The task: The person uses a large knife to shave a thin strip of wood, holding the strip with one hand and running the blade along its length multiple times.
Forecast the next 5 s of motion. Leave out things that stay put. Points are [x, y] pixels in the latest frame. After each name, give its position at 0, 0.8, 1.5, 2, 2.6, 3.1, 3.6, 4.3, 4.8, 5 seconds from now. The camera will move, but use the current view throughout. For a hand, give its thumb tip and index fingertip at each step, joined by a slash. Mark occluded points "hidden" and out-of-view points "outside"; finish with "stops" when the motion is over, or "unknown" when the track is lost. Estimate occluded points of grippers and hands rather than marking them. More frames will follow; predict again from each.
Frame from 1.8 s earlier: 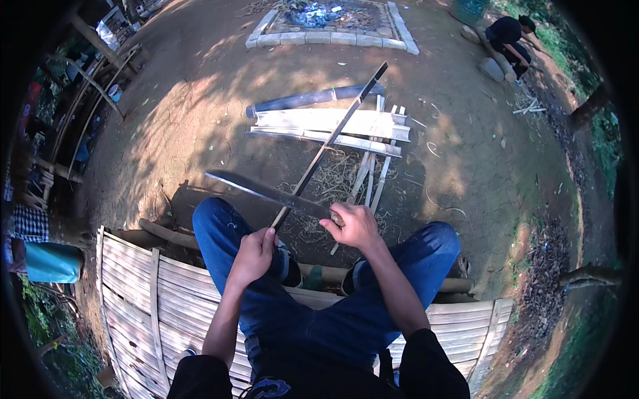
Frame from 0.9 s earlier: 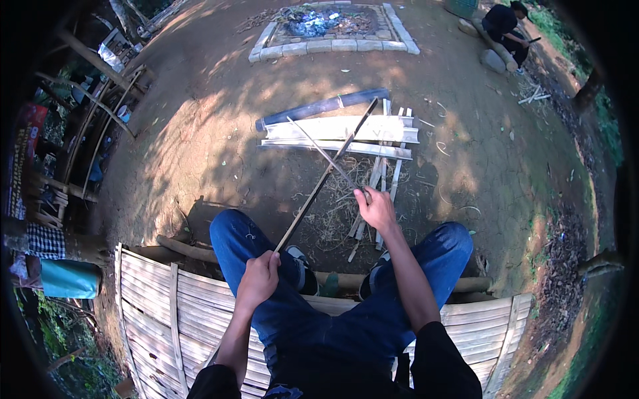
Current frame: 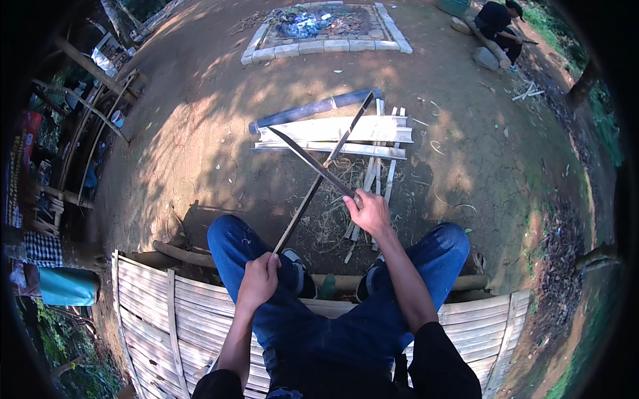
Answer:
large machete knife: [318, 168] [284, 221] [298, 200] [267, 236] [268, 230] [278, 209] [271, 212] [297, 175] [266, 231] [288, 191]
long thin bamboo strip: [299, 213] [298, 211] [292, 206] [291, 219] [284, 217] [291, 210] [285, 221] [285, 222] [293, 212] [294, 209]
left hand: [274, 258]/[277, 269] [272, 262]/[274, 273] [258, 270]/[263, 282] [280, 254]/[274, 248] [274, 252]/[264, 242] [278, 249]/[271, 238] [275, 253]/[270, 246] [276, 256]/[271, 247] [277, 249]/[278, 246] [277, 247]/[279, 247]
right hand: [344, 198]/[356, 199] [321, 233]/[336, 226] [334, 222]/[348, 217] [310, 248]/[327, 235] [313, 243]/[327, 231] [321, 228]/[337, 222] [312, 231]/[329, 225] [328, 210]/[342, 210] [311, 246]/[325, 237] [323, 224]/[339, 220]

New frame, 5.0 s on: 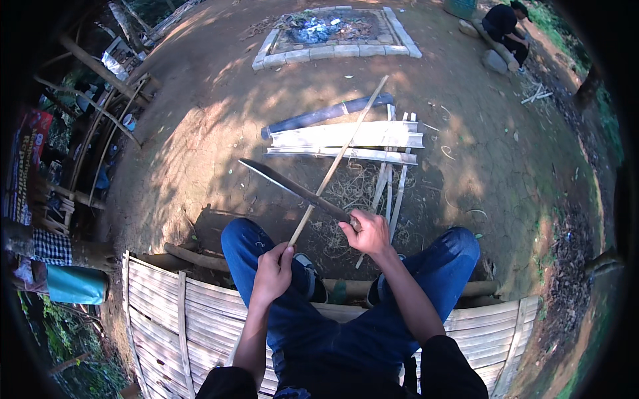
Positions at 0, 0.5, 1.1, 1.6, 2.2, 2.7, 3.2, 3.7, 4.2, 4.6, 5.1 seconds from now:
large machete knife: [303, 194] [290, 211] [288, 221] [288, 219] [306, 194] [312, 188] [298, 214] [298, 217] [290, 243] [309, 198] [320, 184]
long thin bamboo strip: [309, 211] [304, 216] [308, 222] [311, 220] [309, 225] [312, 225] [315, 230] [313, 232] [311, 225] [310, 227] [307, 227]
left hand: [290, 249]/[293, 249] [290, 249]/[291, 247] [293, 254]/[294, 250] [292, 257]/[294, 254] [289, 262]/[291, 262] [290, 265]/[292, 268] [292, 268]/[293, 271] [290, 272]/[292, 275] [288, 267]/[290, 276] [285, 272]/[287, 285] [280, 274]/[284, 285]
right hand: [337, 227]/[352, 224] [328, 236]/[344, 229] [329, 237]/[346, 228] [330, 236]/[347, 229] [342, 220]/[357, 217] [345, 219]/[358, 215] [339, 226]/[354, 220] [340, 231]/[356, 222] [333, 247]/[347, 235] [343, 229]/[358, 224] [349, 217]/[364, 218]

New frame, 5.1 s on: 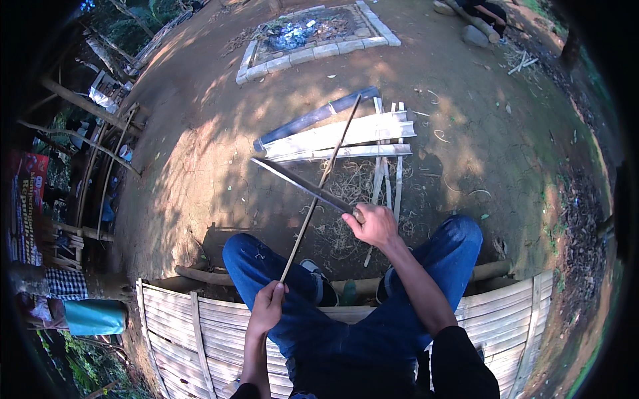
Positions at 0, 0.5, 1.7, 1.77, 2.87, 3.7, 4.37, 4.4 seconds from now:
large machete knife: [310, 189] [366, 142] [332, 168] [343, 159] [277, 262] [274, 263] [314, 183] [315, 181]
long thin bamboo strip: [302, 233] [298, 243] [283, 248] [282, 247] [302, 235] [296, 234] [304, 227] [305, 226]
left hand: [281, 283]/[287, 293] [272, 298]/[280, 310] [269, 296]/[264, 289] [267, 297]/[262, 290] [282, 277]/[287, 290] [278, 273]/[284, 284] [284, 281]/[289, 291] [285, 281]/[290, 291]
right hand: [342, 218]/[359, 216] [376, 176]/[387, 190] [349, 212]/[363, 211] [360, 197]/[371, 205] [319, 260]/[338, 245] [316, 270]/[331, 252] [344, 219]/[358, 224] [343, 219]/[356, 224]

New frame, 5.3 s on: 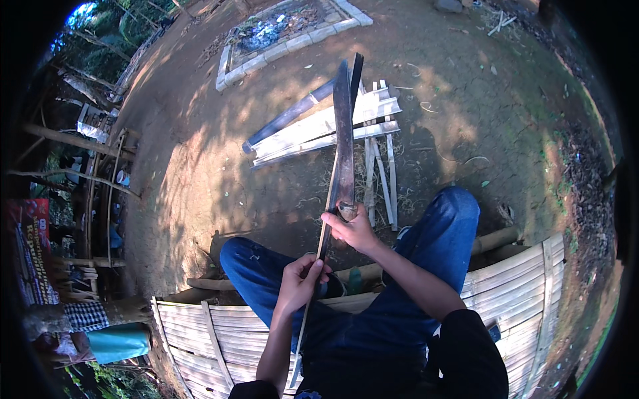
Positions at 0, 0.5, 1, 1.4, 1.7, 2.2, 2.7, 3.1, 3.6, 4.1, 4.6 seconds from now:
large machete knife: [344, 145] [278, 200] [282, 216] [276, 245] [320, 143] [276, 230] [298, 166] [273, 246] [274, 259] [272, 253] [270, 240]
long thin bamboo strip: [326, 234] [298, 219] [289, 232] [288, 234] [290, 246] [283, 232] [293, 247] [289, 242] [290, 249] [291, 251] [286, 246]
left hand: [318, 257]/[327, 263] [295, 247]/[303, 258] [287, 265]/[287, 276] [285, 267]/[284, 277] [283, 283]/[282, 293] [279, 265]/[275, 274] [285, 284]/[282, 292] stops
right hand: [321, 216]/[333, 218] [319, 234]/[338, 226] [324, 221]/[343, 208] [318, 242]/[338, 227] [340, 179]/[355, 193] [315, 238]/[336, 222] [328, 196]/[352, 198] [310, 248]/[327, 229] [309, 256]/[329, 238] [310, 251]/[332, 236] [311, 244]/[332, 234]

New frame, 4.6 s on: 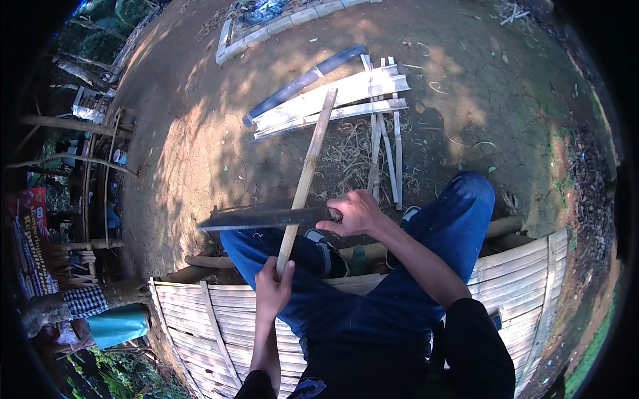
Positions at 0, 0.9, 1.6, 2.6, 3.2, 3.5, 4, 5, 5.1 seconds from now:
large machete knife: [276, 217] [282, 189] [306, 140] [325, 133] [319, 154] [299, 226] [286, 265] [283, 209] [274, 219]
long thin bamboo strip: [293, 223] [281, 210] [293, 216] [312, 228] [316, 229] [318, 222] [317, 233] [295, 212] [294, 210]
left hand: [290, 262]/[285, 273] [276, 248]/[277, 256] [286, 254]/[285, 259] [302, 265]/[299, 271] [308, 270]/[304, 272] [316, 263]/[305, 266] [313, 256]/[314, 251] [292, 247]/[301, 258] [293, 243]/[300, 253]
right hand: [319, 222]/[341, 212] [323, 204]/[342, 192] [339, 177]/[357, 183] [349, 170]/[364, 176] [349, 185]/[361, 188] [336, 229]/[352, 209] [322, 260]/[339, 237] [325, 229]/[347, 214] [317, 231]/[339, 215]

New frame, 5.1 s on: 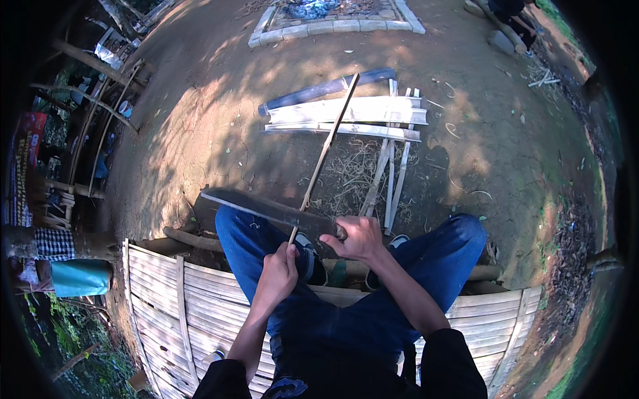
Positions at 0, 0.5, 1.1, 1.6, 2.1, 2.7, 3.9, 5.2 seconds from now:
large machete knife: [279, 213] [273, 247] [292, 185] [290, 191] [277, 221] [322, 156] [334, 161] [390, 146]
long thin bamboo strip: [303, 209] [308, 224] [306, 217] [302, 218] [312, 215] [312, 216] [301, 240] [291, 231]
left hand: [294, 241]/[297, 252] [293, 253]/[292, 261] [294, 254]/[289, 261] [290, 254]/[284, 261] [298, 254]/[292, 259] [294, 258]/[289, 262] [277, 279]/[271, 282] [286, 248]/[279, 257]
right hand: [319, 236]/[342, 226] [315, 246]/[339, 235] [326, 217]/[348, 216] [327, 222]/[352, 220] [323, 234]/[348, 222] [348, 193]/[367, 197] [362, 188]/[376, 196] [381, 179]/[368, 199]

